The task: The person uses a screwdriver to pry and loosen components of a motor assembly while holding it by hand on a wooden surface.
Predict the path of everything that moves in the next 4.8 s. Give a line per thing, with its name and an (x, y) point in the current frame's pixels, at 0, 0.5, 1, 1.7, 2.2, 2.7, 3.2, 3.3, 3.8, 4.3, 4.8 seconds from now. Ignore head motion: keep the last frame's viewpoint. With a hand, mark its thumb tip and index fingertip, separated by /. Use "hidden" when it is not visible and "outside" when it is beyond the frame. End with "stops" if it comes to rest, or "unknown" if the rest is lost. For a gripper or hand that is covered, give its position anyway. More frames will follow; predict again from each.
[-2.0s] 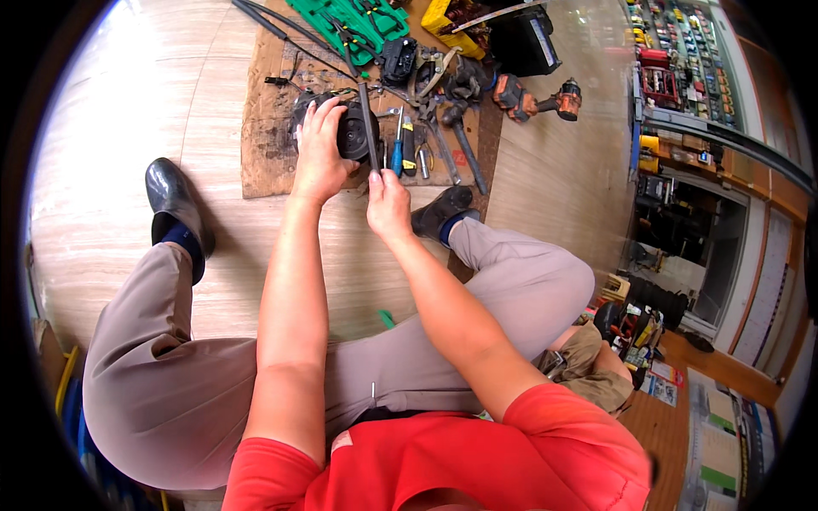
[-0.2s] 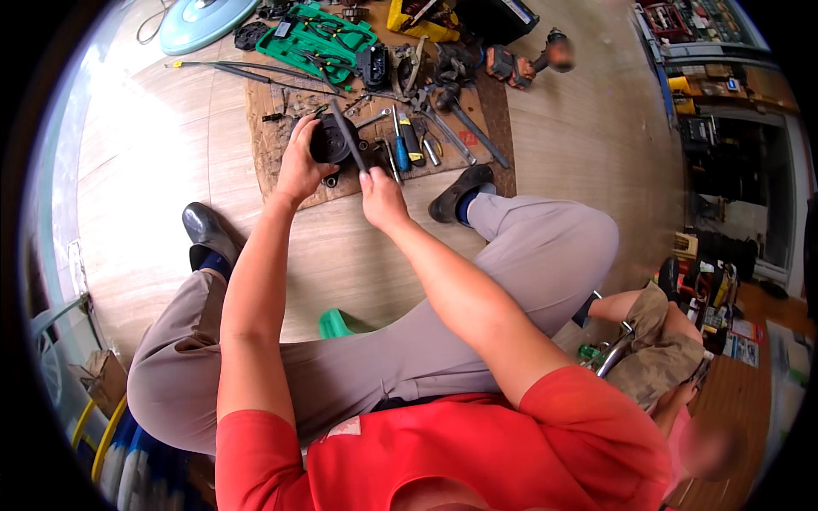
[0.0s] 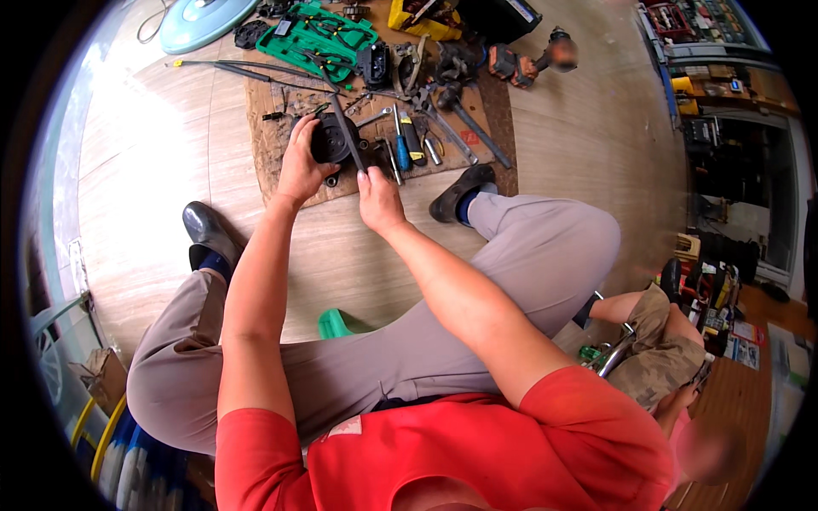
right hand: (359, 175)/(366, 183) (366, 172)/(371, 176) (364, 169)/(368, 178) (366, 168)/(370, 170) (362, 166)/(367, 170) (361, 169)/(366, 173) (370, 162)/(373, 165) (368, 164)/(372, 167) (366, 169)/(371, 173) stops

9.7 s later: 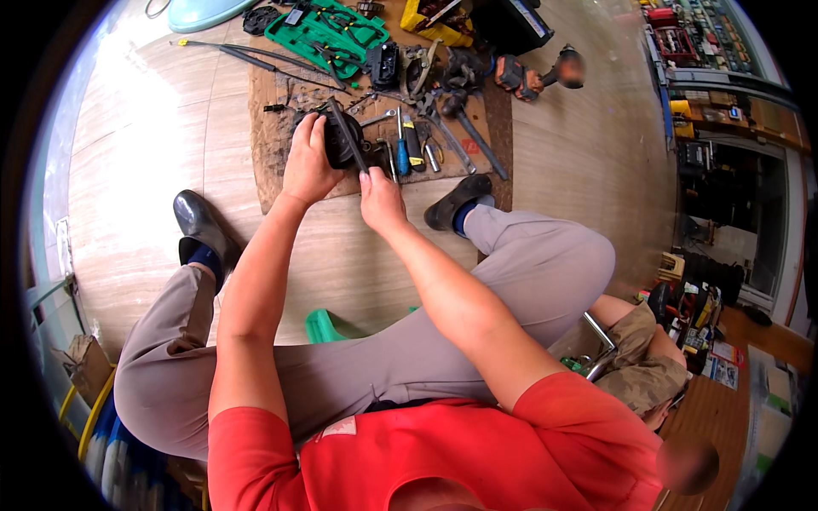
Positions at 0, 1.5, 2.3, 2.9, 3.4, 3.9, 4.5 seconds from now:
long flat metal bar tool: (350, 139) (371, 109) (344, 107) (351, 104) (355, 129) (358, 121) (343, 125)
right hand: (363, 173)/(368, 177) (359, 142)/(365, 148) (345, 141)/(361, 136) (352, 135)/(363, 133) (364, 167)/(372, 170) (360, 159)/(368, 167) (358, 161)/(366, 166)

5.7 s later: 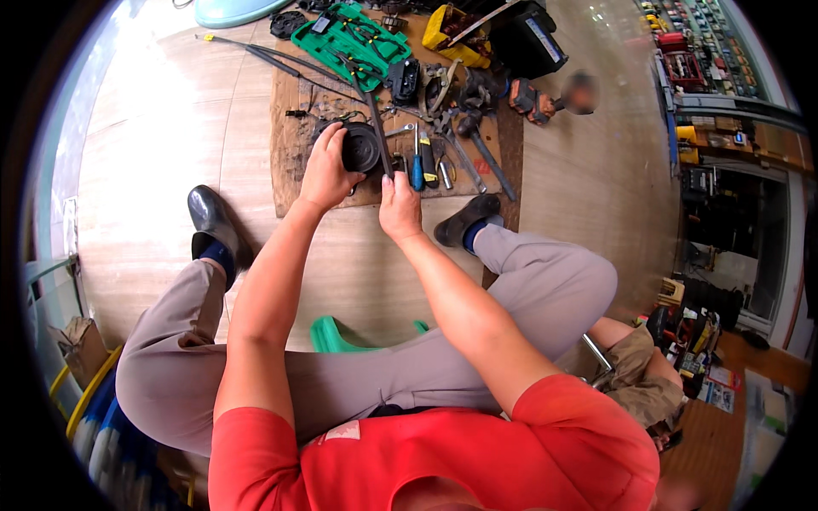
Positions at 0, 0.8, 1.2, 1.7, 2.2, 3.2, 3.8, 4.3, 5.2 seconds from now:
long flat metal bar tool: (381, 138) (391, 135) (402, 140) (405, 137) (406, 141) (403, 139) (372, 142) (383, 127) (383, 135)
left hand: (359, 174)/(344, 128) (344, 174)/(352, 125) (324, 154)/(305, 127) (327, 151)/(325, 149) (330, 152)/(328, 151) (371, 172)/(330, 132) (357, 180)/(349, 123) (366, 177)/(345, 127) (364, 177)/(350, 128)
right hand: (383, 176)/(388, 182) (389, 169)/(390, 181) (398, 169)/(394, 182) (396, 170)/(398, 182) (393, 171)/(400, 181) (389, 170)/(394, 181) (383, 175)/(389, 184) (386, 168)/(389, 172) (379, 175)/(384, 181)

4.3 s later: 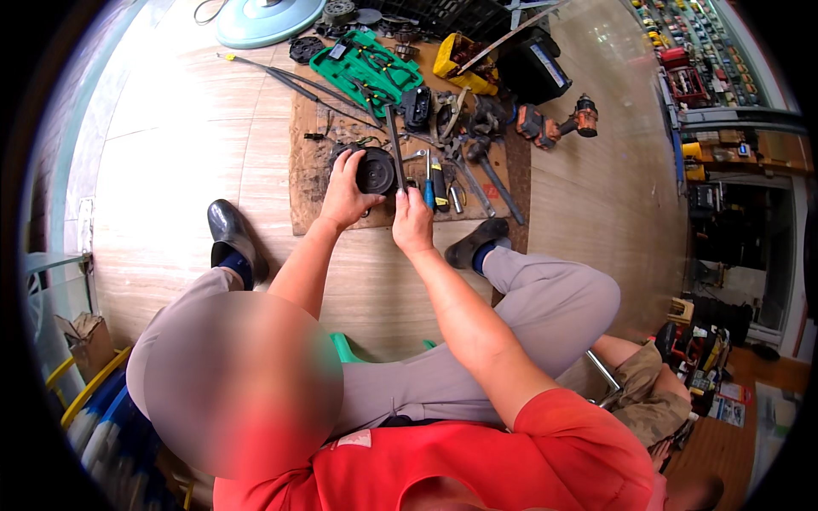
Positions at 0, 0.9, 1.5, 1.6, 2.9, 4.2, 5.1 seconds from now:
long flat metal bar tool: (396, 152) (396, 159) (395, 167) (387, 170) (437, 179) (411, 181) (393, 170)
left hand: (379, 199)/(360, 150) (378, 199)/(365, 151) (382, 200)/(370, 153) (382, 201)/(370, 154) (362, 198)/(370, 209) (356, 170)/(349, 174) (362, 173)/(355, 156)
right hand: (399, 190)/(401, 194) (392, 198)/(396, 203) (393, 201)/(399, 209) (394, 201)/(399, 209) (434, 207)/(439, 218) (419, 218)/(423, 222) (403, 207)/(408, 214)

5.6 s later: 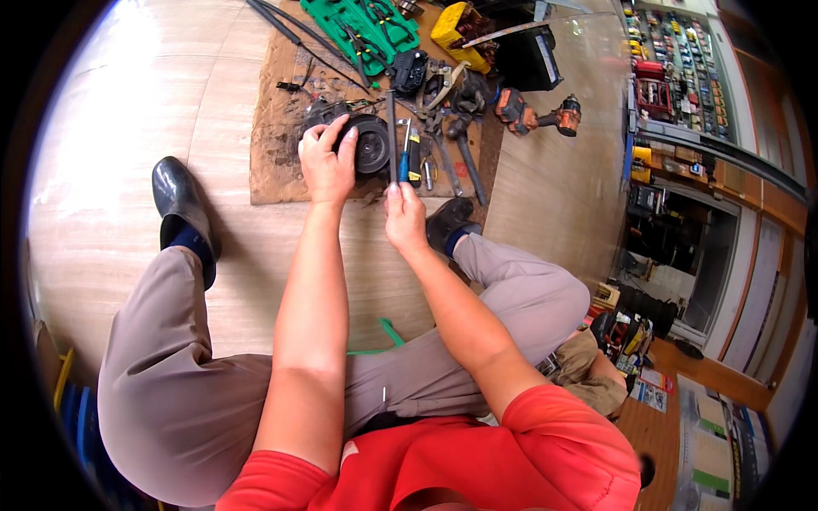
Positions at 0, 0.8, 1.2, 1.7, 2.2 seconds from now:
long flat metal bar tool: (392, 141) (382, 142) (408, 158) (596, 158) (640, 219)
black motor assembly with pulley: (357, 141) (363, 144) (354, 146) (412, 168) (412, 168)
left hand: (352, 133)/(346, 117) (353, 184)/(357, 117) (339, 176)/(342, 112) (346, 152)/(354, 99) (331, 499)/(322, 488)
right hand: (391, 184)/(388, 196) (383, 180)/(377, 193) (417, 170)/(398, 194) (578, 200)/(544, 213) (639, 228)/(620, 227)

